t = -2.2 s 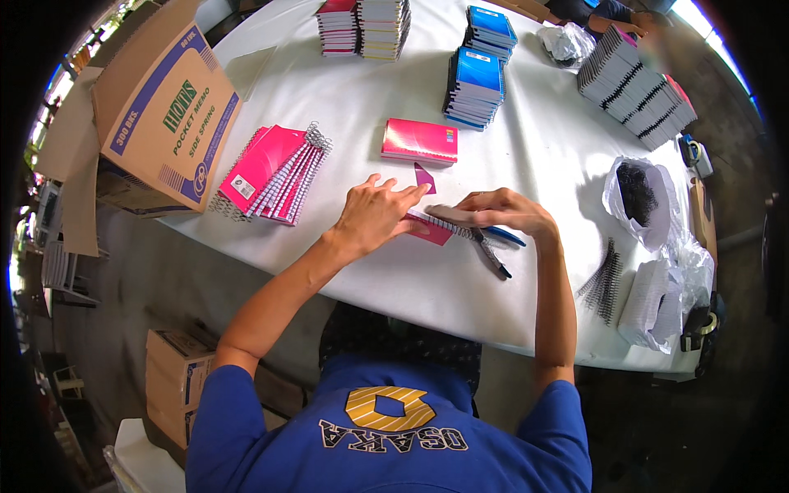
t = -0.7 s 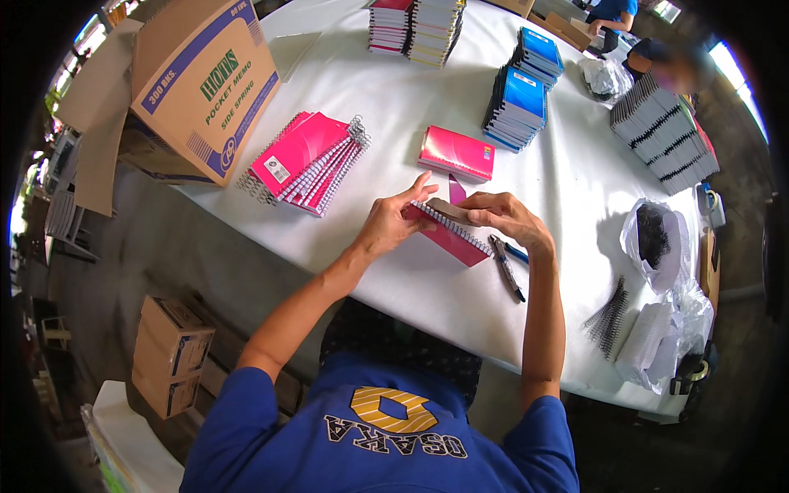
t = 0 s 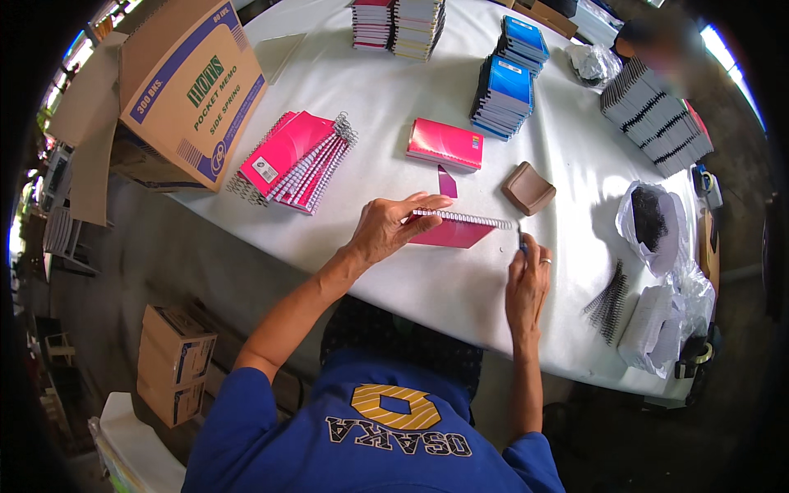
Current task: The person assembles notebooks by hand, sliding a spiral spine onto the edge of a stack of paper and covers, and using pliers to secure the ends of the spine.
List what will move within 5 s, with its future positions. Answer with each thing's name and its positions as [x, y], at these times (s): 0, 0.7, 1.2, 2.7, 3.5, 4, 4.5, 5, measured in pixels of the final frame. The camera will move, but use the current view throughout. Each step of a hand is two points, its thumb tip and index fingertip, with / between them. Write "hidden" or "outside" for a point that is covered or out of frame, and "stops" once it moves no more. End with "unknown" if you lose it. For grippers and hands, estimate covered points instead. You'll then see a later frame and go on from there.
pink pocket notebook: [451, 229] [438, 205] [289, 122] [281, 149] stops
pink pocket notebook: [446, 143] [446, 143] [446, 143] [436, 169] [433, 224] [422, 230] stops
blue-handled pliers: [524, 246] [444, 266] [508, 239] stops
black wire spiral: [460, 218] [447, 204] [296, 100] hidden hidden hidden hidden hidden
black wire spiral: hidden hidden hidden hidden hidden hidden [507, 243] [487, 242]
left hand: [440, 224]/[441, 198] [435, 226]/[438, 191] [241, 142]/[268, 98] [439, 166]/[451, 148] [459, 230]/[487, 211] [452, 237]/[467, 208] [454, 241]/[470, 212] [457, 242]/[471, 209]
right hand: [515, 259]/[525, 235] [454, 250]/[437, 260] [425, 220]/[449, 164] [471, 179]/[508, 142] [455, 258]/[472, 218] [618, 267]/[626, 271] [496, 245]/[499, 228] [478, 252]/[474, 239]

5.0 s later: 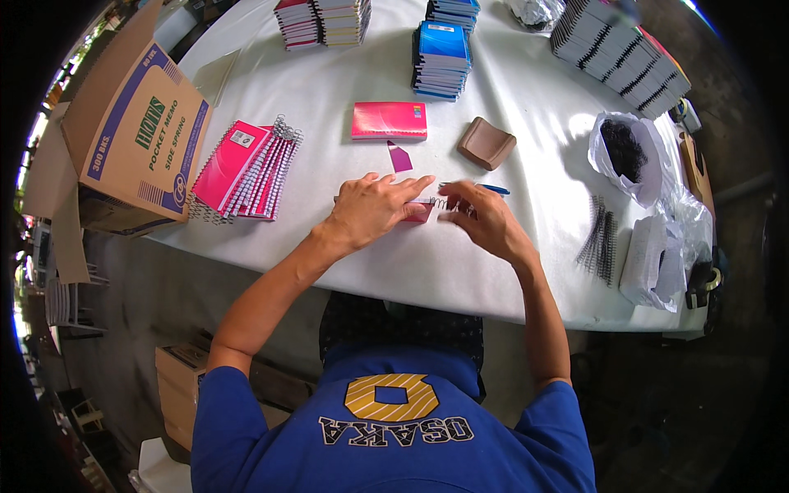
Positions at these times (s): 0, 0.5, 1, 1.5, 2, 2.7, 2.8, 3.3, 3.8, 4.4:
pink pocket notebook: [388, 211] [382, 211] [386, 210] [386, 206] [391, 202] [389, 194] [393, 197] [396, 199] [399, 194] [403, 186]
brown curved pad: [487, 143] [487, 143] [439, 193] [429, 185] [431, 175] [411, 173] [411, 176] [398, 167] [384, 171] [473, 135]
black wire spiral: [451, 206] [436, 213] [452, 207] [448, 206] [440, 192] [424, 192] [417, 193] [404, 190] [401, 188] [414, 174]
left hand: [421, 213]/[429, 177] [427, 224]/[439, 187] [389, 218]/[404, 156] [397, 212]/[397, 156] [402, 209]/[396, 154] [386, 194]/[341, 129] [385, 198]/[350, 134] [381, 195]/[347, 134] [384, 195]/[338, 134] [392, 192]/[391, 153]
right hand: [444, 218]/[438, 206] [448, 211]/[447, 205] [457, 189]/[442, 185] [453, 183]/[431, 180] [462, 166]/[430, 169] [442, 175]/[414, 174] [424, 176]/[417, 173] [413, 171]/[401, 169] [394, 170]/[392, 167] [476, 203]/[480, 178]

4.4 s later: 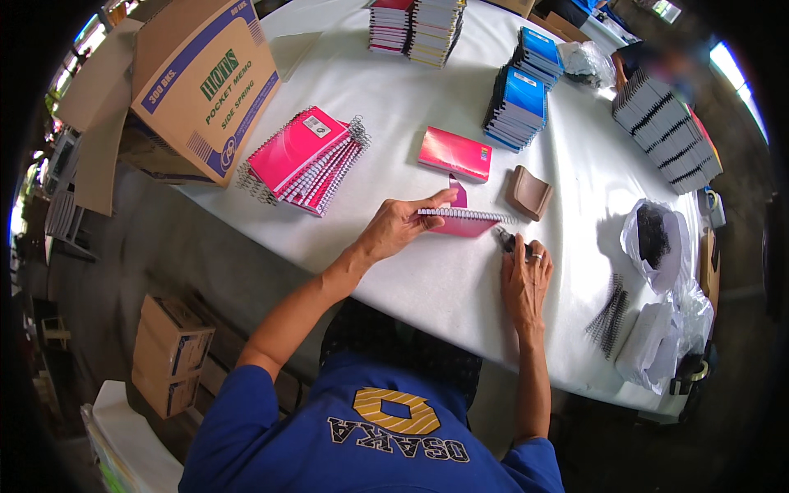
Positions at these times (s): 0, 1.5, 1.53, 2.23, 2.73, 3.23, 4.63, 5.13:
pink pocket notebook: [456, 223] [300, 145] stops
pink pocket notebook: [455, 153] [459, 153] [456, 152] [469, 205] [435, 232] [437, 238] [432, 243] [425, 235]
brown curved pad: [529, 192] [529, 192] [529, 192] [529, 192] [529, 192] [529, 192] [529, 193] [484, 242]
black wire spiral: hidden hidden hidden hidden hidden [600, 293] [495, 268] [484, 257]
left hand: [444, 226]/[452, 188] [354, 190]/[375, 141] [366, 193]/[388, 144] [431, 193]/[451, 146] [465, 243]/[487, 212] [461, 249]/[478, 223] [467, 274]/[491, 240] [432, 245]/[455, 199]
right hand: [511, 254]/[522, 233] [475, 165]/[494, 171] [475, 163]/[494, 172] [489, 228]/[493, 214] [519, 248]/[526, 235] [615, 265]/[620, 265] [523, 220]/[525, 203] [510, 246]/[494, 233]

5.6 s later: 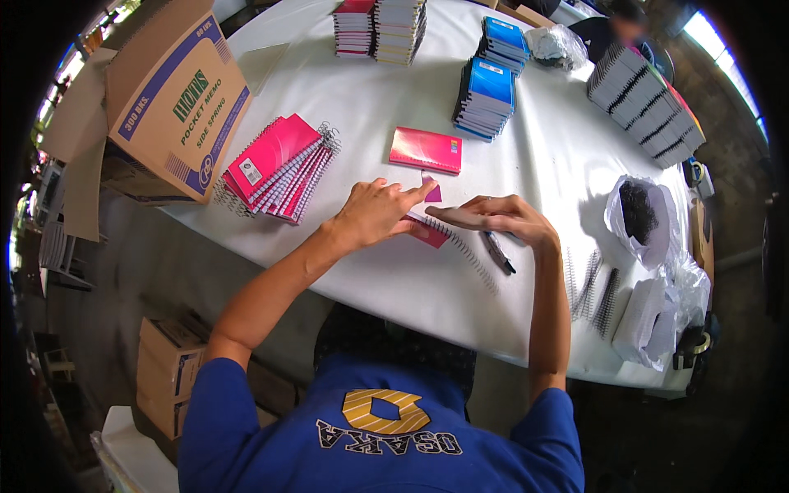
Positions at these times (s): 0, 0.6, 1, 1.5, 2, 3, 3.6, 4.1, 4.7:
pink pocket notebook: [409, 227] [417, 222] [417, 227] [415, 229] [421, 201] [272, 120] [256, 150] [265, 147] [265, 147]
pink pocket notebook: [427, 149] [427, 149] [427, 149] [427, 149] [427, 149] [427, 149] [427, 149] [432, 158] [441, 177]
brown curved pad: [460, 217] [443, 209] [434, 208] [446, 193] [510, 185] stops
blue-handled pliers: [498, 246] [498, 246] [498, 246] [498, 246] [506, 234] [491, 223] [491, 231] stops
black wire spiral: [462, 246] [451, 232] [438, 229] [425, 228] [431, 196] [295, 112] hidden hidden hidden
left hand: [419, 236]/[427, 183] [415, 222]/[408, 143] [410, 224]/[386, 154] [406, 218]/[390, 159] [419, 213]/[420, 181] [272, 147]/[278, 92] [246, 122]/[258, 118] [274, 111]/[269, 72] [422, 174]/[400, 142]
right hand: [479, 228]/[464, 219] [486, 208]/[457, 206] [478, 204]/[447, 200] [467, 200]/[457, 195] [499, 247]/[508, 224] [483, 230]/[489, 206] [319, 145]/[293, 135] [433, 156]/[445, 137] [439, 177]/[444, 162]

